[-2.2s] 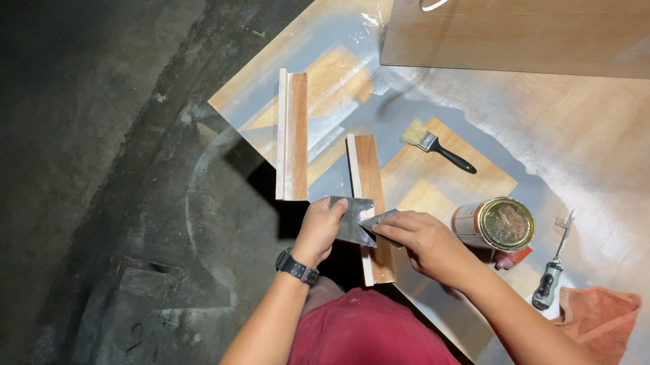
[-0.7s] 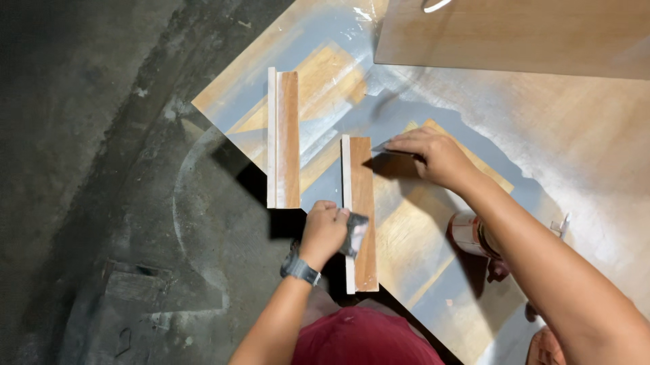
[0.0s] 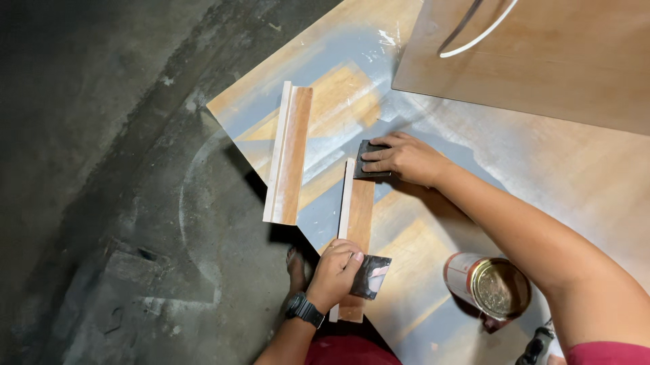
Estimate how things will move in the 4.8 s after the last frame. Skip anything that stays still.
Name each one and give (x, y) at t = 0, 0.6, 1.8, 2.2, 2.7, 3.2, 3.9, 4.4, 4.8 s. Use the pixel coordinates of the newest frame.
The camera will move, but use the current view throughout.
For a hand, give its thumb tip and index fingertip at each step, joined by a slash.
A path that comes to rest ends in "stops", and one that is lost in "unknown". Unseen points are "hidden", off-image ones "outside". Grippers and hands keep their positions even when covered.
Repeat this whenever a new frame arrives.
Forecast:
metal scraper blade with a dab of putty: (371, 277) (370, 271) (367, 269) (367, 269) (367, 271) (367, 270) (367, 271) (367, 271) (362, 249)
dark metal scraper blade: (372, 160) (369, 159) (393, 160) (374, 152) (382, 156) (386, 153) (374, 161) (390, 170) (404, 156)
left hand: (359, 253)/(358, 269) (355, 247)/(351, 267) (354, 245)/(343, 265) (353, 244)/(342, 266) (354, 246)/(352, 264) (355, 245)/(343, 266) (354, 245)/(345, 266) (355, 244)/(344, 266) (346, 229)/(351, 240)
right hand: (390, 166)/(363, 168) (379, 168)/(358, 173) (406, 169)/(384, 170) (391, 160)/(363, 162) (402, 163)/(371, 167) (397, 165)/(376, 161) (387, 169)/(364, 171) (405, 178)/(382, 179) (412, 154)/(411, 150)

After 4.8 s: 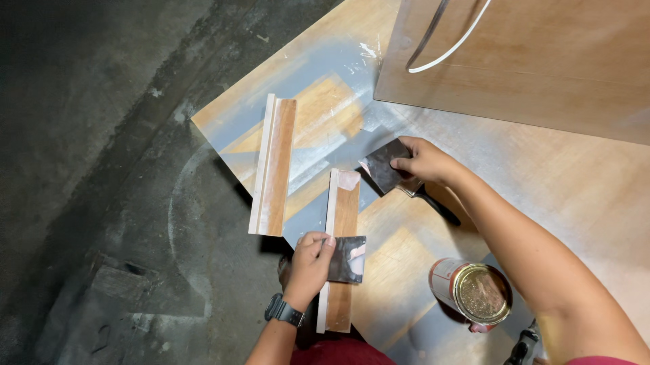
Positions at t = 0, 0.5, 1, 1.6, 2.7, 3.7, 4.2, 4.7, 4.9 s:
metal scraper blade with a dab of putty: (347, 260) (357, 257) (357, 258) (354, 263) (342, 298) (336, 319) (332, 319) stops
dark metal scraper blade: (387, 165) (365, 153) (360, 157) (366, 161) (352, 178) (352, 221) (354, 184) (350, 180) (353, 187)
left hand: (331, 240)/(337, 250) (343, 240)/(340, 265) (342, 242)/(343, 266) (339, 245)/(339, 268) (329, 277)/(338, 277) (325, 292)/(318, 315) (322, 292)/(303, 314) (321, 292)/(304, 314) (320, 292)/(299, 313)
right hand: (394, 163)/(394, 159) (369, 149)/(364, 148) (360, 153)/(354, 154) (370, 157)/(365, 157) (371, 185)/(349, 176) (356, 234)/(341, 216) (382, 204)/(352, 182) (365, 191)/(343, 175) (362, 200)/(343, 183)

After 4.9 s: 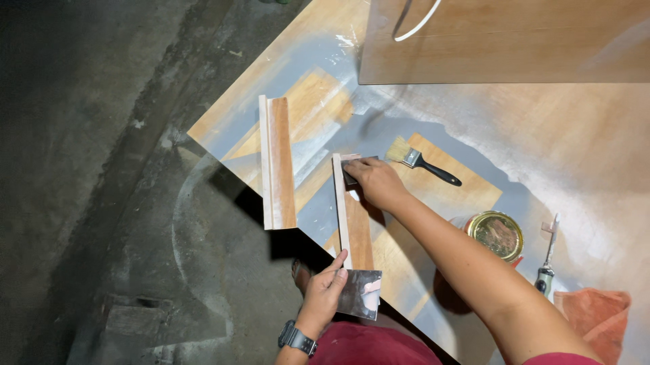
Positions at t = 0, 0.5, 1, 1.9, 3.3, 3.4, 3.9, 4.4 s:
metal scraper blade with a dab of putty: (360, 293) (357, 289) (349, 284) (331, 247) (361, 289) (360, 291) (358, 296) (352, 304)
dark metal scraper blade: (355, 169) (355, 189) (379, 223) (364, 283) (354, 178) (354, 181) (358, 211) (365, 258)
left hand: (345, 270)/(329, 294) (342, 266)/(334, 288) (332, 260)/(346, 260) (307, 238)/(318, 247) (350, 271)/(355, 281) (351, 272)/(355, 278) (348, 274)/(334, 292) (347, 278)/(326, 293)
right hand: (366, 180)/(346, 167) (361, 201)/(349, 194) (398, 232)/(366, 212) (390, 279)/(356, 280) (367, 187)/(350, 172) (365, 191)/(349, 176) (367, 220)/(354, 208) (381, 264)/(360, 255)

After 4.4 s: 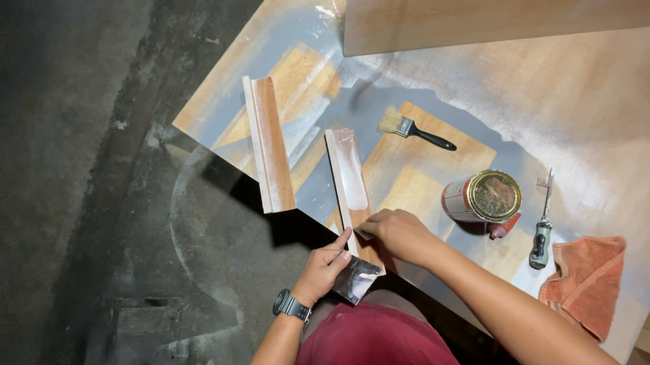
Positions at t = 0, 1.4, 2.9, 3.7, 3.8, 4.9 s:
metal scraper blade with a dab of putty: (356, 279) (360, 281) (343, 296) (358, 288) (366, 289) (384, 300)
dark metal scraper blade: (366, 233) (355, 192) (379, 281) (414, 243) (410, 224) (322, 139)
left hand: (349, 254)/(330, 271) (353, 256)/(359, 258) (329, 273)/(348, 264) (338, 266)/(361, 258) (345, 267)/(368, 254) (355, 282)/(367, 265)
right hand: (381, 238)/(360, 231) (372, 197)/(353, 193) (381, 291)/(367, 282) (412, 243)/(409, 236) (411, 224)/(407, 214) (336, 137)/(315, 133)

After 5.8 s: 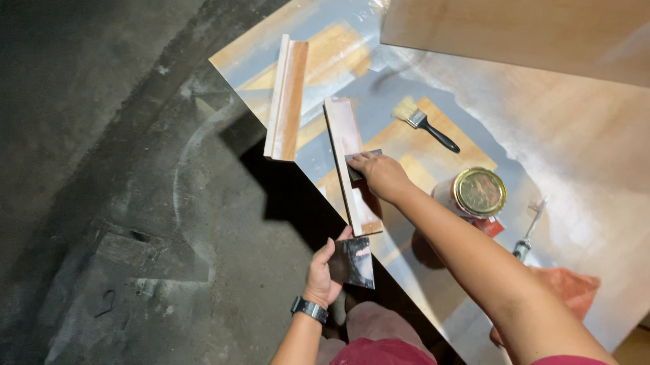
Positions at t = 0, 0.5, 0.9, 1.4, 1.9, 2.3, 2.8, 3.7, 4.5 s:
metal scraper blade with a dab of putty: (352, 262) (349, 252) (336, 241) (334, 235) (347, 254) (346, 253) (357, 262) (366, 286) (350, 298)
dark metal scraper blade: (360, 163) (382, 236) (366, 237) (367, 259) (357, 140) (350, 133) (357, 152) (378, 213) (381, 249)
left hand: (330, 239)/(350, 231) (329, 232)/(349, 225) (313, 228)/(321, 225) (308, 225)/(323, 234) (327, 236)/(322, 259) (327, 237)/(323, 261) (340, 244)/(354, 244) (355, 260)/(361, 251) (340, 273)/(345, 262)
right hand: (370, 174)/(349, 164) (392, 243)/(367, 234) (395, 249)/(363, 237) (388, 256)/(353, 255) (384, 142)/(355, 134) (372, 133)/(346, 131) (374, 160)/(348, 149) (384, 221)/(363, 211) (394, 257)/(371, 244)

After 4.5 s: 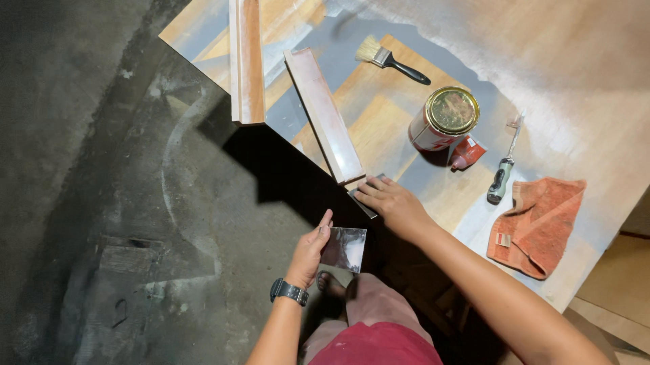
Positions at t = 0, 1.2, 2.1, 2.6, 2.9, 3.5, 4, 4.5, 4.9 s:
metal scraper blade with a dab of putty: (343, 248) (348, 204) (347, 218) (348, 248) (349, 262) (352, 279) (354, 284) (350, 283) (340, 282)
dark metal scraper blade: (367, 197) (303, 64) (324, 97) (339, 130) (347, 147) (360, 174) (361, 180) (365, 165) (362, 176)
left hand: (328, 226)/(333, 216) (331, 185)/(342, 182) (331, 199)/(328, 222) (331, 229)/(328, 252) (333, 241)/(324, 265) (338, 256)/(329, 280) (340, 261)/(327, 286) (336, 259)/(321, 283) (325, 259)/(311, 281)
right hand: (381, 202)/(356, 193) (325, 65)/(300, 61) (334, 103)/(321, 105) (347, 137)/(329, 132) (358, 156)/(337, 148) (366, 186)/(348, 174) (370, 201)/(351, 181) (388, 176)/(355, 161) (375, 185)/(352, 175)

